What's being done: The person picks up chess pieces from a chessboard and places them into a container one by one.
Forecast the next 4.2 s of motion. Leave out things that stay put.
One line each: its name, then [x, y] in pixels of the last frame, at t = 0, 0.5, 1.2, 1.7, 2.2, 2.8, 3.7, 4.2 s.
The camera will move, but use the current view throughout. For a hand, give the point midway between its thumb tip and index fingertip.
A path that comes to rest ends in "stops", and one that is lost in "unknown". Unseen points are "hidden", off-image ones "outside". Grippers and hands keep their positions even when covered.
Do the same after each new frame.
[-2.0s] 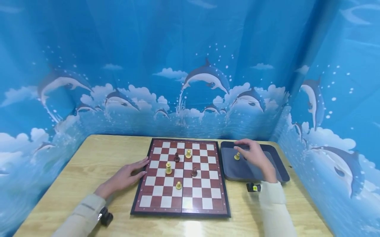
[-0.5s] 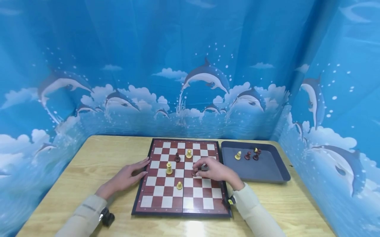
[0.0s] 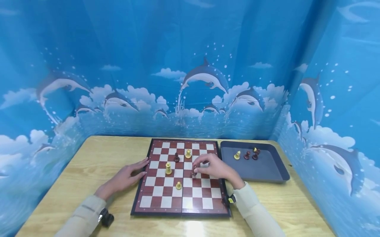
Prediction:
dark brown chess rook: [194, 172] [202, 163] [223, 149] [239, 144] [256, 145] [262, 147] [266, 151] [267, 154]
right hand: [193, 169] [201, 159] [223, 146] [240, 142] [256, 142] [264, 143] [266, 148] [267, 150]

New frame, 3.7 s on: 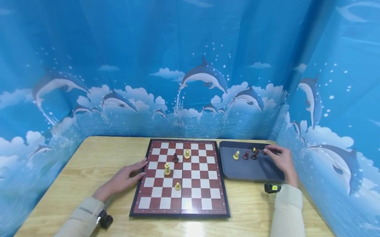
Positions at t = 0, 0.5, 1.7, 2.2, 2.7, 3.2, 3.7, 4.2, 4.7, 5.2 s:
dark brown chess rook: [265, 151] [266, 154] [263, 170] stops
right hand: [265, 148] [266, 150] [237, 145] [213, 154] [192, 172] [178, 188] [175, 190] [177, 189] [178, 191] [179, 180]

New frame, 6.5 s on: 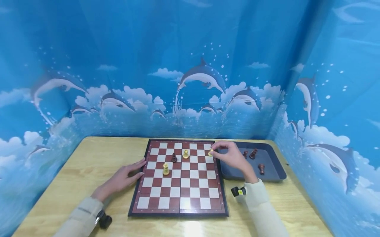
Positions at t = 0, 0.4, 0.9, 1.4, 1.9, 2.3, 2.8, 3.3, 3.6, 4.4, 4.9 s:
small yellow chess pawn: [211, 153] [223, 150] [227, 152] [227, 153] [226, 157] stops
yellow chess queen: [185, 154] [185, 154] [185, 154] [185, 154] [185, 154] [185, 154] [185, 154] [185, 154] [185, 154] [186, 151] [202, 149]
right hand: [210, 152] [223, 148] [227, 150] [227, 152] [226, 153] [224, 151] [212, 151] [197, 153] [188, 153] [185, 150] [201, 148]

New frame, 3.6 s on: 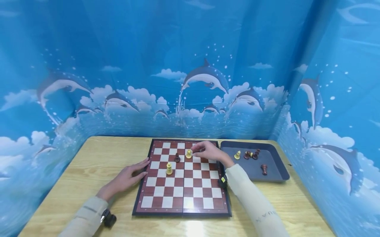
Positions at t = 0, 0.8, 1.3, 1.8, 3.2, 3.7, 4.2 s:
yellow chess queen: [189, 154] [189, 151] [205, 149] [228, 146] [232, 149] [230, 170] [230, 170]
right hand: [191, 153] [188, 151] [204, 148] [226, 146] [232, 148] [231, 145] [217, 145]

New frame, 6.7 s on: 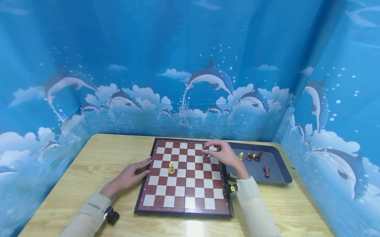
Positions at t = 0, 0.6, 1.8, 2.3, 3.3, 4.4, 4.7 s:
dark brown chess pawn: [205, 152] [231, 156] [244, 161] [244, 161] [240, 166] stops
right hand: [204, 149] [230, 151] [242, 159] [243, 160] [239, 154] [189, 158] [178, 163]

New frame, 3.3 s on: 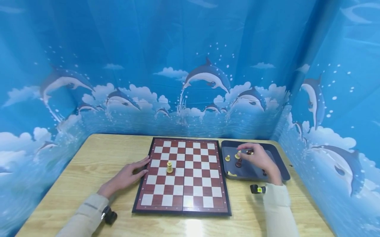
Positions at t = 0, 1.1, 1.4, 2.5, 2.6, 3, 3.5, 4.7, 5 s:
tall yellow chess king: [169, 167] [169, 167] [169, 167] [167, 170] [165, 166] [172, 165] [190, 161] [240, 153] [249, 152]
right hand: [237, 153] [187, 157] [176, 162] [164, 167] [163, 165] [169, 164] [187, 161] [239, 151] [247, 150]

